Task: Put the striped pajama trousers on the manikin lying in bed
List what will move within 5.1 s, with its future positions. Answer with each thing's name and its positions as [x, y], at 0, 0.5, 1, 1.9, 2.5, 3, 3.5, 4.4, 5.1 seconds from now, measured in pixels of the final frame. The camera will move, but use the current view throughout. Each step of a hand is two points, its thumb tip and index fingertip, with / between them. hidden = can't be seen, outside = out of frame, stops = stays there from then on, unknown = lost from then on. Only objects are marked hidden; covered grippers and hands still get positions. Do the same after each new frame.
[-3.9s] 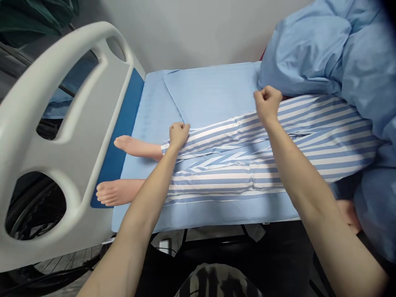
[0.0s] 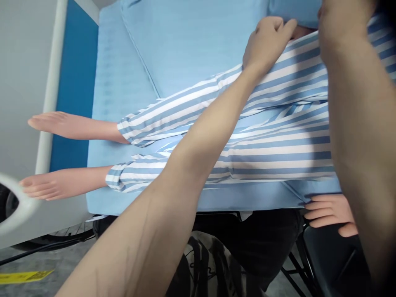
blue and white striped pajama trousers: [263, 124] [254, 128] [239, 134] [240, 153] [256, 151] [253, 153] [251, 151] [230, 146] [236, 145]
left hand: [289, 5]/[278, 35] [219, 33]/[214, 48] [106, 122]/[99, 137] unknown

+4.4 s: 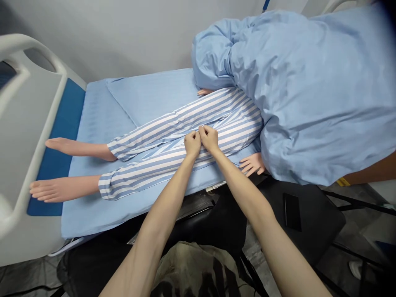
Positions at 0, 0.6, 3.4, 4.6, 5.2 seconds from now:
left hand: [198, 133]/[196, 141] [208, 125]/[208, 132] unknown
right hand: [201, 126]/[205, 135] [213, 124]/[216, 132] [124, 151]/[134, 160] [179, 130]/[186, 137] [195, 123]/[202, 129]

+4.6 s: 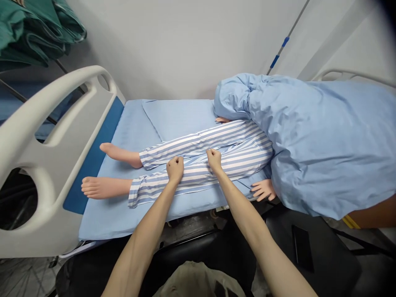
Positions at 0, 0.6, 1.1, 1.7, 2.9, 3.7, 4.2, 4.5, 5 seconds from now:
blue and white striped pajama trousers: [205, 159] [208, 160] [207, 159] [208, 159] [217, 155] [206, 159] [203, 162] [203, 159] [201, 159]
left hand: [180, 159]/[178, 166] [206, 157]/[203, 162] [225, 149]/[224, 154] [226, 151]/[225, 155] [219, 160]/[215, 165] [155, 175]/[157, 178] [153, 174]/[152, 180] [152, 165]/[147, 173] [157, 168]/[153, 175]
right hand: [205, 149]/[210, 155] [218, 145]/[224, 151] [232, 146]/[237, 152] [245, 145]/[248, 150] [252, 147]/[255, 151] [227, 154]/[231, 159] [155, 170]/[162, 175] [157, 166]/[165, 171] [175, 165]/[183, 169]

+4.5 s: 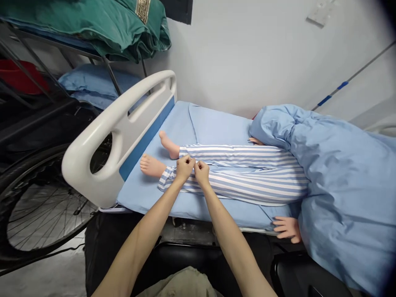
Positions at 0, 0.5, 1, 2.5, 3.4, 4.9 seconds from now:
blue and white striped pajama trousers: [238, 172] [235, 171] [239, 173] [244, 174] [243, 171] [247, 173]
left hand: [191, 161]/[186, 166] [192, 165]/[188, 169] [215, 164]/[212, 170] [238, 166]/[234, 170] [247, 167]/[244, 171] [184, 166]/[184, 169]
right hand: [195, 163]/[199, 170] [210, 168]/[216, 174] [220, 166]/[224, 173] [247, 164]/[250, 172] [264, 169]/[267, 177] [282, 175]/[287, 181]

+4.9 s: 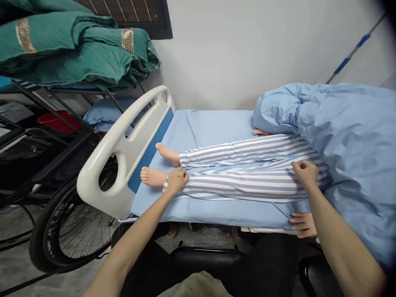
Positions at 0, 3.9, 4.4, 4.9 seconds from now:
blue and white striped pajama trousers: [247, 169] [233, 166] [236, 165] [248, 163]
flesh-colored manikin leg: [168, 154] [171, 156] [168, 145] [206, 43]
left hand: [184, 172]/[185, 175] [168, 162]/[181, 156] [163, 161]/[176, 154] [164, 160]/[178, 157]
right hand: [294, 163]/[301, 169] [177, 166]/[180, 158] [176, 157]/[175, 148] [201, 59]/[199, 64]

